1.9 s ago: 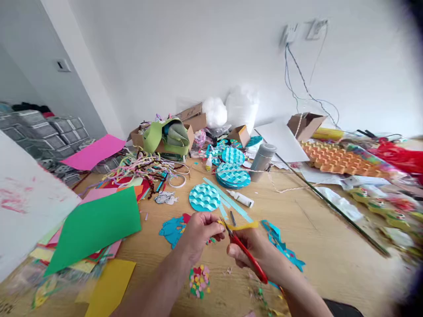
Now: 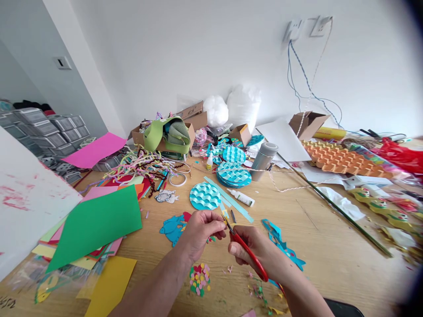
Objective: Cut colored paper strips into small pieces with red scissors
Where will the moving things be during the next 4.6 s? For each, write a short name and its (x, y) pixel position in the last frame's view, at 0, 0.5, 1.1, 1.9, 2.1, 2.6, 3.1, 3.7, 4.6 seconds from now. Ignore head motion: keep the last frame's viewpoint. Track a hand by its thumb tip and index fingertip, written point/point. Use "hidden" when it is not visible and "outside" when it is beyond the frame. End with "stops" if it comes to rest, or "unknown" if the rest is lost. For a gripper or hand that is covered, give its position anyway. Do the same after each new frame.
yellow paper strip: (225, 222) (225, 225) (226, 225) (226, 226) (226, 227) stops

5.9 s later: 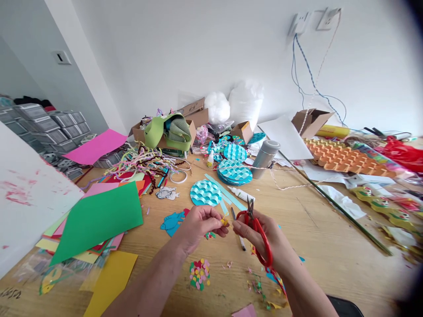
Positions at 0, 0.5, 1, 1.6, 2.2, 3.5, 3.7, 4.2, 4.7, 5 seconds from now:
red scissors: (254, 229) (252, 229) (287, 223) (291, 228) (262, 234) (262, 245) (257, 247) (268, 226) (243, 235) (246, 230)
yellow paper strip: (225, 224) (228, 227) (249, 224) (250, 227) (235, 259) (233, 240) (231, 244) (235, 223) (216, 199) (217, 206)
left hand: (226, 224)/(221, 223) (231, 226)/(226, 228) (197, 257)/(199, 262) (194, 258)/(193, 264) (244, 256)/(234, 249) (210, 213)/(213, 190) (226, 228)/(227, 228) (230, 237)/(225, 230) (220, 212)/(215, 206) (226, 216)/(220, 214)
right hand: (230, 224)/(240, 231) (228, 228)/(236, 224) (256, 217)/(263, 216) (260, 220)/(267, 217) (237, 235)/(241, 231) (240, 244)/(246, 241) (238, 246)/(243, 249) (243, 217)/(247, 221) (222, 227)/(228, 233) (221, 225)/(231, 223)

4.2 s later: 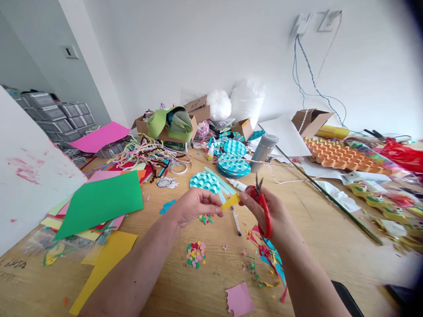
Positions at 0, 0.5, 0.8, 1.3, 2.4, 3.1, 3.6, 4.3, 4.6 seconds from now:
red scissors: (262, 203) (238, 212) (241, 209) (235, 222) (236, 220) stops
yellow paper strip: (231, 202) (215, 182) (215, 189) (204, 182) (208, 186) (209, 187) stops
left hand: (226, 213)/(222, 209) (218, 193)/(213, 190) (223, 197)/(218, 196) (215, 188)/(210, 188) (220, 193)/(214, 192) (222, 195)/(216, 194) stops
right hand: (239, 195)/(243, 201) (218, 203)/(224, 212) (218, 204)/(227, 205) (214, 212)/(226, 223) (214, 213)/(223, 223) (214, 212)/(222, 222) (214, 215)/(224, 221) stops

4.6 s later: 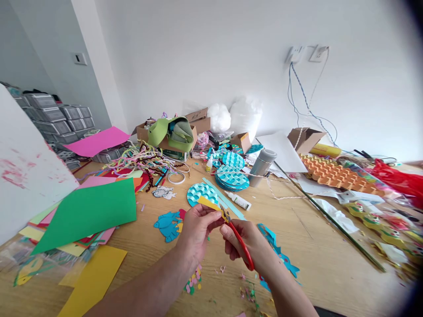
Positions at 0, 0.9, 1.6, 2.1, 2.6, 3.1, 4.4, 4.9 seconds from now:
red scissors: (237, 237) (239, 238) (241, 239) (241, 240) (242, 241) stops
yellow paper strip: (210, 203) (212, 204) (214, 204) (214, 205) (216, 205) (218, 205) (223, 205) (229, 205)
left hand: (224, 212)/(217, 210) (225, 216)/(219, 211) (225, 217)/(221, 211) (228, 217)/(223, 209) (227, 219)/(218, 207) (227, 219)/(218, 207) stops
right hand: (215, 229)/(225, 241) (215, 231)/(227, 242) (217, 232)/(229, 244) (218, 234)/(230, 245) (218, 236)/(231, 246) (219, 238)/(231, 248) stops

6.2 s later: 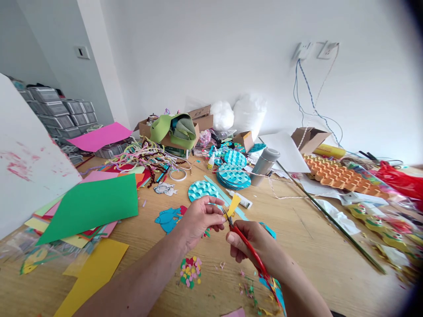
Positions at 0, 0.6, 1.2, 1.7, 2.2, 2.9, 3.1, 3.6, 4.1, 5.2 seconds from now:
yellow paper strip: (233, 206) (240, 211) (241, 214) (243, 223) (245, 224) (245, 226) stops

